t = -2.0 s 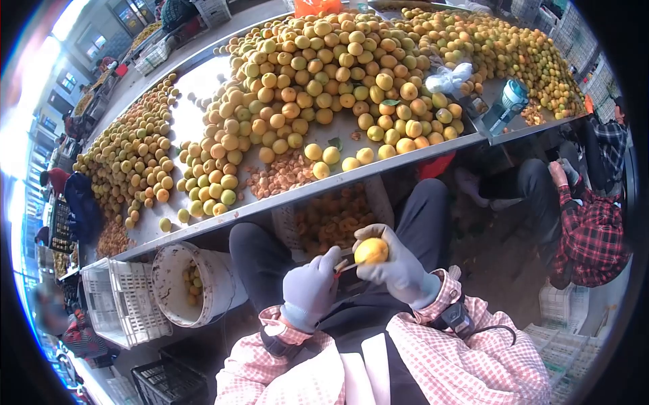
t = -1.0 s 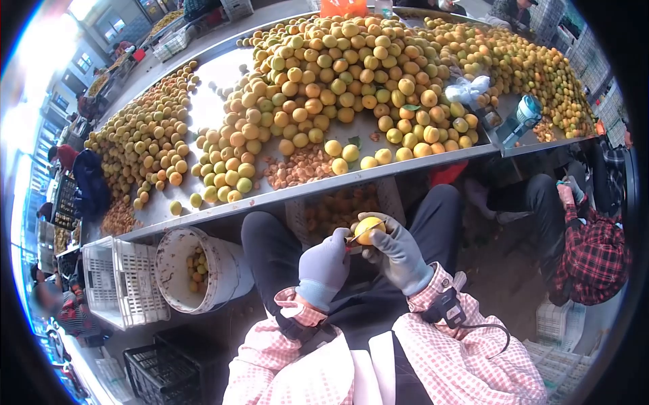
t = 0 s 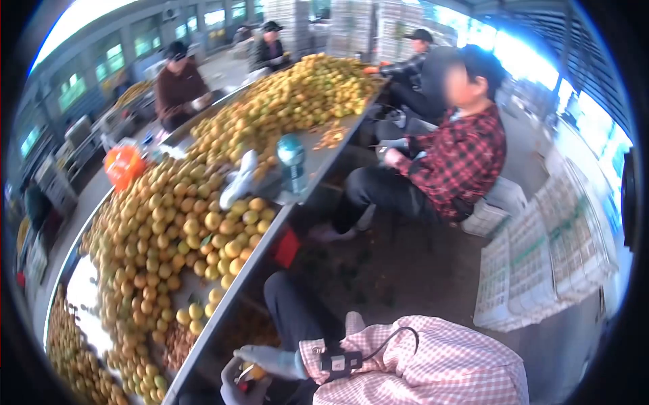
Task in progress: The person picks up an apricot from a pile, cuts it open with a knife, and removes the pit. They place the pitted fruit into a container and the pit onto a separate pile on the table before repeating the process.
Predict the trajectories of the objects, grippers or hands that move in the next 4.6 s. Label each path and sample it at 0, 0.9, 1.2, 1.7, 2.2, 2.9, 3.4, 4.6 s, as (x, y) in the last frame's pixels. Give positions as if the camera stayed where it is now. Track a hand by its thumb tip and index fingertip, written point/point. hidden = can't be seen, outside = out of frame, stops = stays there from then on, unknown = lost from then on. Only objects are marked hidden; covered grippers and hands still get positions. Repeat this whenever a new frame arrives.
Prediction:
yellow-orange apricot: (255, 372) (239, 371) (234, 366) (237, 361) (238, 372) (248, 349) (245, 353) (246, 374)
red-handled curved knife: (243, 378) (230, 378) (226, 379) (228, 371) (226, 375) (204, 372) (228, 375) (250, 394)
left hand: (263, 380)/(236, 357) (265, 378)/(227, 356) (242, 371)/(212, 350) (240, 367)/(220, 347) (234, 368)/(223, 350) (209, 370)/(220, 361) (237, 376)/(230, 365) (256, 394)/(236, 382)
right hand: (236, 352)/(233, 363) (226, 341)/(215, 350) (220, 344)/(220, 352) (224, 339)/(227, 349) (228, 349)/(229, 360) (244, 323)/(230, 340) (244, 333)/(230, 343) (253, 391)/(232, 368)

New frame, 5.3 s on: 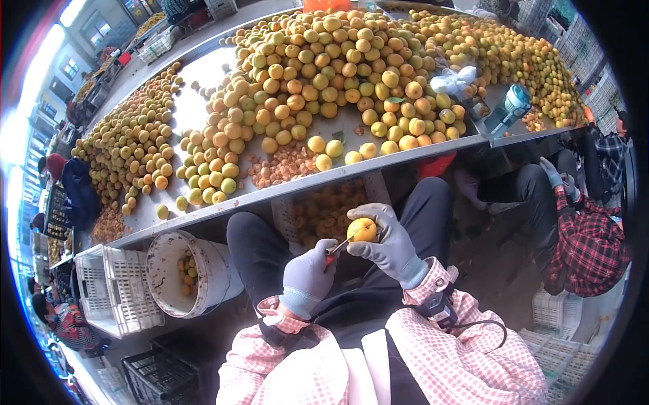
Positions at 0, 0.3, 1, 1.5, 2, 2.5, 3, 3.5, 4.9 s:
yellow-orange apricot: (362, 232) (361, 237) (360, 233) (364, 220) (366, 249) (364, 254) (365, 238) (364, 229) (363, 240)
red-handled curved knife: (336, 250) (339, 252) (340, 248) (328, 240) (355, 242) (367, 265) (356, 255) (367, 245) (365, 259)
left hand: (336, 258)/(335, 243) (339, 259)/(335, 248) (338, 255)/(330, 246) (332, 254)/(330, 244) (367, 268)/(355, 217) (366, 270)/(373, 216) (374, 250)/(368, 216) (371, 250)/(354, 199) (367, 253)/(353, 198)
right hand: (348, 249)/(355, 215) (362, 247)/(354, 223) (359, 235)/(355, 219) (373, 215)/(363, 214) (367, 226)/(354, 236) (343, 265)/(338, 247) (351, 232)/(357, 219) (346, 241)/(350, 223) (363, 205)/(342, 221)

